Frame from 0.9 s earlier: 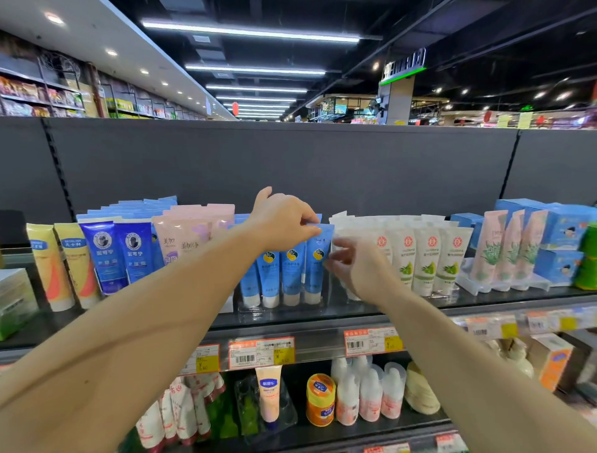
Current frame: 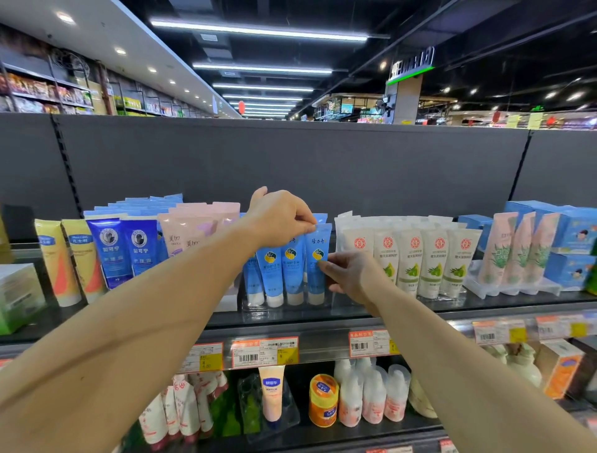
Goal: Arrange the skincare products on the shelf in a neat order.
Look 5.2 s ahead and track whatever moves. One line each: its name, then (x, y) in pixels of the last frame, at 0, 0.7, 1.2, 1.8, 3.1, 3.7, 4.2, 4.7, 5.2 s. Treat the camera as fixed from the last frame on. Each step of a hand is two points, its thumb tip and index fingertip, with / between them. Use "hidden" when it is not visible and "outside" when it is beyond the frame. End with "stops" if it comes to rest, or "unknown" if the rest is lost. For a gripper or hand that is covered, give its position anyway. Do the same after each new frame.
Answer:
left hand: (314, 217)/(316, 221) (296, 207)/(289, 201) (277, 224)/(272, 215) (265, 223)/(257, 207) (372, 260)/(363, 254) (443, 254)/(433, 246) (517, 247)/(504, 238) (334, 306)/(320, 298) (277, 329)/(254, 299)
right hand: (318, 263)/(315, 259) (336, 239)/(343, 213) (312, 232)/(310, 216) (315, 223)/(312, 205) (450, 236)/(449, 239) (524, 204)/(514, 200) (536, 221)/(525, 218) (378, 307)/(365, 301) (317, 322)/(319, 296)

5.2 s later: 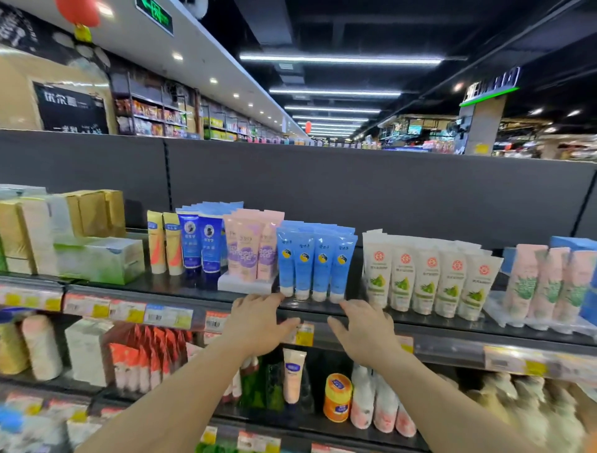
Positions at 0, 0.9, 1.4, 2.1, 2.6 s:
left hand: (297, 313)/(284, 289) (300, 311)/(288, 288) (280, 296)/(272, 285) (234, 298)/(226, 282) (241, 289)/(230, 267)
right hand: (330, 313)/(337, 296) (331, 310)/(342, 295) (323, 300)/(329, 289) (248, 304)/(264, 288) (280, 297)/(295, 289)

